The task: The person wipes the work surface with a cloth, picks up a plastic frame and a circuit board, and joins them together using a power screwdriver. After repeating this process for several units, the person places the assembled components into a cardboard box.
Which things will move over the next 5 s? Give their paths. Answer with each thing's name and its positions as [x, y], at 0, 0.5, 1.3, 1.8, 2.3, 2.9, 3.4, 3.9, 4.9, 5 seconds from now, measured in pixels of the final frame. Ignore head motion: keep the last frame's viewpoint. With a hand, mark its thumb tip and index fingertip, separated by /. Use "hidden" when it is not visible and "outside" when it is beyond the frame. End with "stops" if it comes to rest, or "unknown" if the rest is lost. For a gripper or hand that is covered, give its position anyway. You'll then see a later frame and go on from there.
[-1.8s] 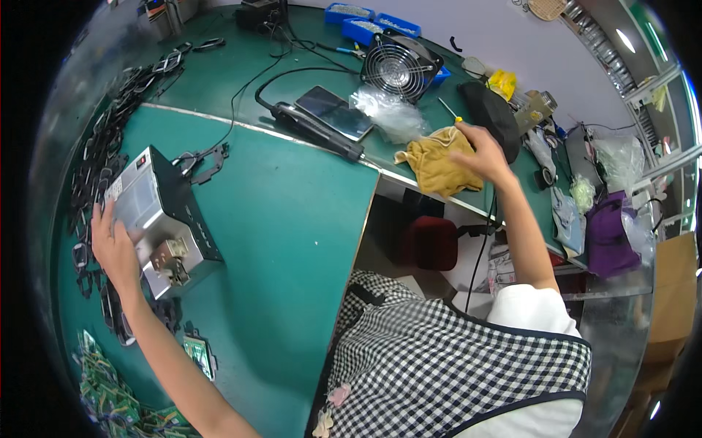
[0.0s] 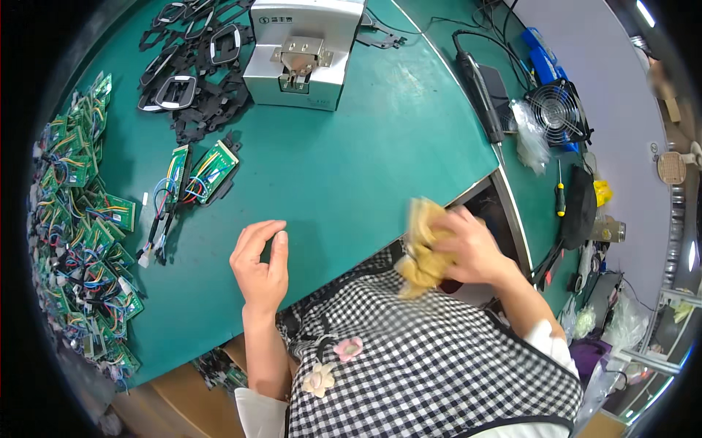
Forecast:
yellow cloth: [426, 247] [288, 160] [542, 209] stops
silver screw feeder machine: [304, 49] [304, 49] [304, 49] [324, 29] [343, 31] stops
black power screwdriver: [482, 99] [482, 99] [482, 99] [485, 86] [467, 125] [448, 147] [418, 111] [471, 99] [412, 63] [376, 81]
black plastic frame: hidden hidden hidden hidden hidden hidden [296, 191] [302, 205] stops
left hand: [279, 233]/[280, 226] [233, 269]/[233, 261] [282, 195]/[272, 164] [322, 75]/[278, 40] [302, 94]/[281, 65] [200, 81]/[203, 69] [304, 227]/[281, 200] [117, 243]/[91, 218] [289, 231]/[262, 198] [299, 229]/[273, 197]
right hand: [446, 266]/[432, 242] [306, 190]/[288, 174] [513, 151]/[521, 127] [491, 123]/[499, 94] [417, 160]/[451, 100] [390, 184]/[404, 109] [375, 141]/[396, 72] [438, 97]/[471, 62] [365, 71]/[411, 6] [326, 105]/[381, 27]

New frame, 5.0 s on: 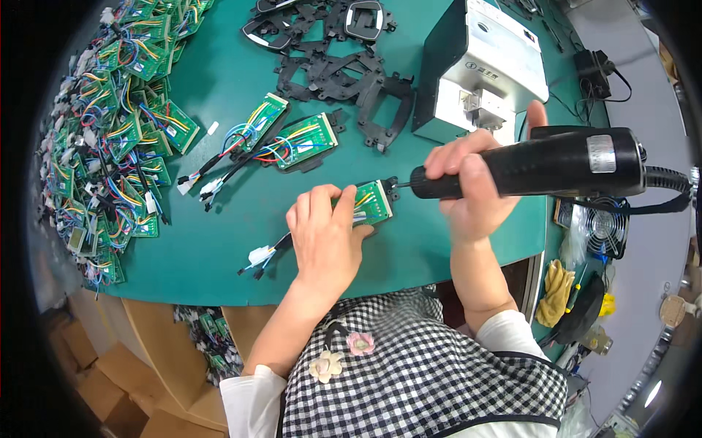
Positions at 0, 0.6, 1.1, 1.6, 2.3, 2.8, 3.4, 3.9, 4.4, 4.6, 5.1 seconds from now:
black power screwdriver: [532, 168] [483, 156] [583, 149] [500, 165] [306, 273] [610, 124] [595, 116] [460, 128] [383, 120] [610, 148] [603, 129]
black plastic frame: [371, 207] [370, 211] [370, 204] [370, 208] [380, 179] [369, 204] [377, 205] [377, 212] [376, 224] [375, 196] [378, 194]
green circuit board with wires: [364, 205] [369, 205] [368, 202] [369, 202] [374, 182] [372, 203] [375, 205] [372, 206] [361, 218] [375, 194] [377, 193]
left hand: [359, 231]/[351, 192] [363, 229]/[353, 189] [353, 227]/[343, 185] [358, 229]/[350, 191] [359, 215]/[345, 190] [346, 228]/[332, 189] [356, 230]/[346, 208] [364, 229]/[351, 206] [359, 228]/[347, 208] [354, 222]/[343, 185] [358, 219]/[344, 168]
right hand: [474, 154]/[534, 104] [382, 181]/[409, 100] [536, 132]/[577, 91] [402, 202]/[432, 126] [358, 271]/[301, 239] [555, 96]/[596, 71] [534, 89]/[575, 56] [363, 157]/[424, 71] [326, 205]/[328, 140] [550, 108]/[594, 84] [563, 93]/[610, 78]

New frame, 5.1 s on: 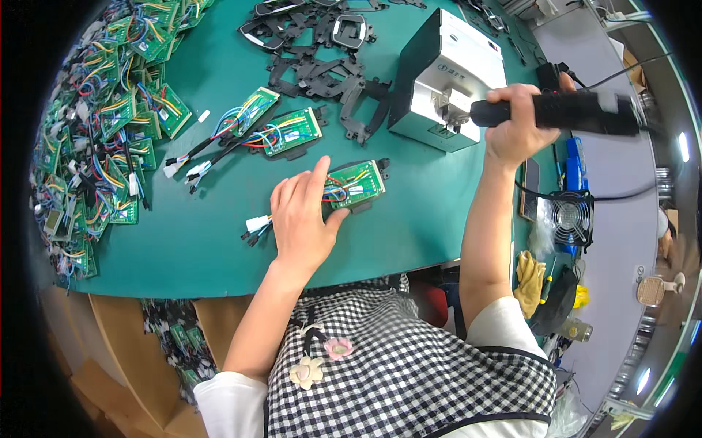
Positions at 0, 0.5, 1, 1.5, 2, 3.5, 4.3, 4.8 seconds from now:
black power screwdriver: [556, 113] [475, 184] [379, 146] [509, 162] [495, 151] [550, 107] [492, 138] [506, 143]
black plastic frame: [354, 187] [354, 187] [300, 142] [251, 104] [259, 115] stops
green circuit board with wires: [354, 184] [350, 183] [293, 136] [244, 96] [255, 110] stops
black plastic frame: [365, 109] [365, 109] [365, 109] [365, 109] [361, 131] [345, 191] [359, 194] [358, 194]
green circuit board with wires: hidden hidden hidden hidden hidden [262, 208] [359, 188] [355, 189]
left hand: [335, 213]/[324, 160] [344, 211]/[331, 153] [337, 198]/[333, 159] [240, 122]/[216, 94] [337, 154]/[348, 134] [251, 228]/[246, 197] [346, 215]/[348, 175] [341, 213]/[344, 172]
right hand: [520, 87]/[562, 74] [398, 184]/[471, 115] [313, 218]/[303, 153] [468, 157]/[503, 107] [449, 154]/[472, 119] [485, 106]/[520, 50] [423, 135]/[476, 95] [423, 140]/[466, 101]

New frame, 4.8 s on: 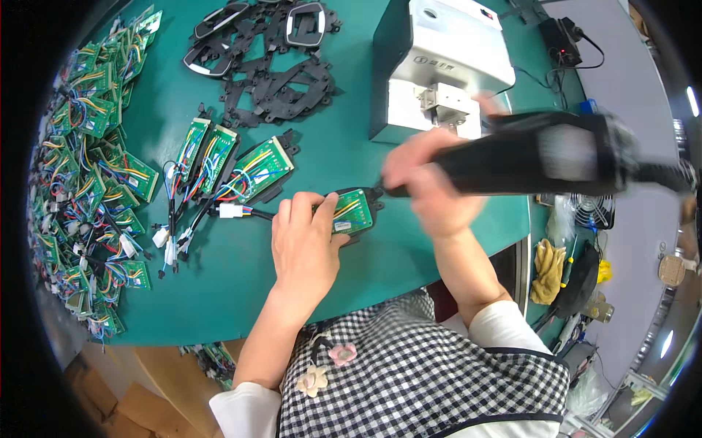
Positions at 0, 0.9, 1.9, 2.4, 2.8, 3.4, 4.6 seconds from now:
black power screwdriver: [516, 159] [473, 151] [524, 234] [519, 224] [500, 185] [396, 236] [342, 86]
black plastic frame: [351, 215] [350, 213] [343, 213] [343, 213] [352, 211] [327, 216] [345, 221]
green circuit board with wires: [346, 212] [348, 211] [339, 213] [339, 213] [347, 211] [326, 213] [340, 216]
left hand: [336, 237]/[330, 195] [338, 238]/[333, 199] [373, 251]/[378, 245] [380, 268]/[375, 239] [331, 237]/[329, 200] [325, 233]/[324, 199] [333, 235]/[325, 220]
right hand: [409, 163]/[460, 104] [383, 198]/[428, 110] [507, 248]/[546, 157] [511, 231]/[539, 160] [422, 195]/[489, 125] [352, 262]/[333, 208] [289, 178]/[297, 90]

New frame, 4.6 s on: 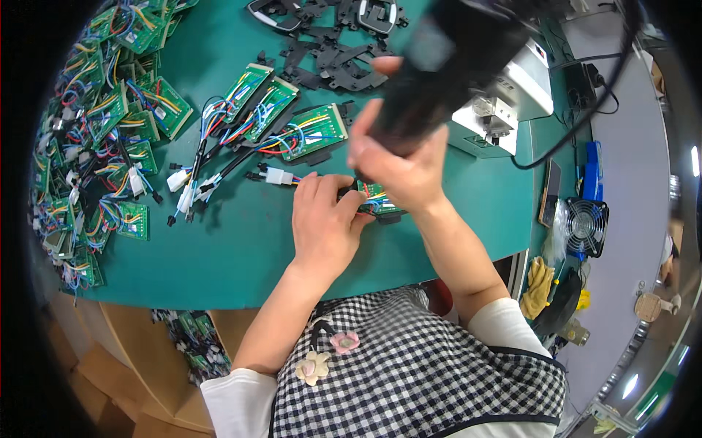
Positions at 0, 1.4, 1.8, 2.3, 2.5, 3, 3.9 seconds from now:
black power screwdriver: [433, 77] [480, 138] [545, 225] [509, 176] [508, 176] [517, 179] [380, 138]
black plastic frame: [275, 112] [275, 112] [275, 112] [275, 112] [275, 112] [281, 144] hidden
green circuit board with wires: [270, 107] [270, 107] [270, 107] [270, 107] [270, 107] [279, 138] hidden
black plastic frame: [380, 204] [371, 193] [369, 190] [242, 89] [238, 91] [257, 121] hidden
green circuit board with wires: [377, 197] [368, 188] [367, 187] [239, 90] [234, 93] [248, 125] hidden
circuit board and frame assembly: [245, 91] [245, 91] [245, 91] [248, 109] [249, 116] [254, 134] hidden
left hand: [362, 217]/[360, 199] [358, 195]/[365, 196] [342, 192]/[351, 185] [244, 88]/[204, 83] [240, 106]/[209, 103] [257, 147]/[225, 132] [344, 174]/[340, 144]
right hand: [360, 144]/[387, 67] [378, 189]/[415, 104] [480, 227]/[538, 149] [474, 188]/[493, 136] [472, 186]/[486, 143] [484, 188]/[492, 146] [383, 186]/[380, 119]

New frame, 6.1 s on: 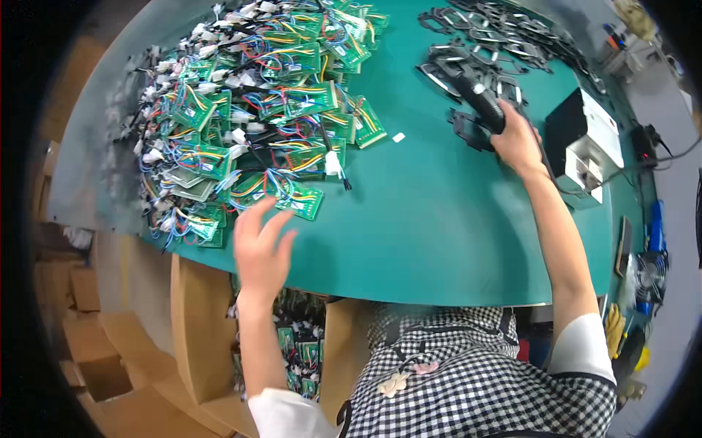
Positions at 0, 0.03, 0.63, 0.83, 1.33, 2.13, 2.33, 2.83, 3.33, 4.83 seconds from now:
black power screwdriver: [483, 104] [483, 97] [489, 222] [555, 212] [660, 214] [623, 201] [605, 191] [593, 176] [643, 168] [604, 188]
black plastic frame: [472, 130] [473, 130] [491, 235] [498, 229] [498, 229] [501, 231] [498, 233] [502, 234] [511, 229] [514, 233]
green circuit board with wires: hidden hidden [323, 169] [372, 199] [353, 206] [496, 232] [495, 235] [497, 234] [506, 228] [511, 232]
left hand: [278, 239]/[274, 218] [299, 218]/[297, 193] [307, 175]/[310, 148] [364, 199]/[360, 164] [344, 228]/[341, 187] [486, 255]/[487, 218] [486, 255]/[484, 219] [487, 253]/[487, 216] [495, 248]/[499, 212] [500, 252]/[503, 216]
right hand: [497, 133]/[498, 100] [498, 129]/[501, 98] [491, 257]/[493, 222] [533, 235]/[541, 215] [651, 193]/[667, 180] [602, 192]/[620, 162] [572, 187]/[595, 154] [541, 196]/[553, 151] [622, 160]/[635, 138] [571, 187]/[590, 152]

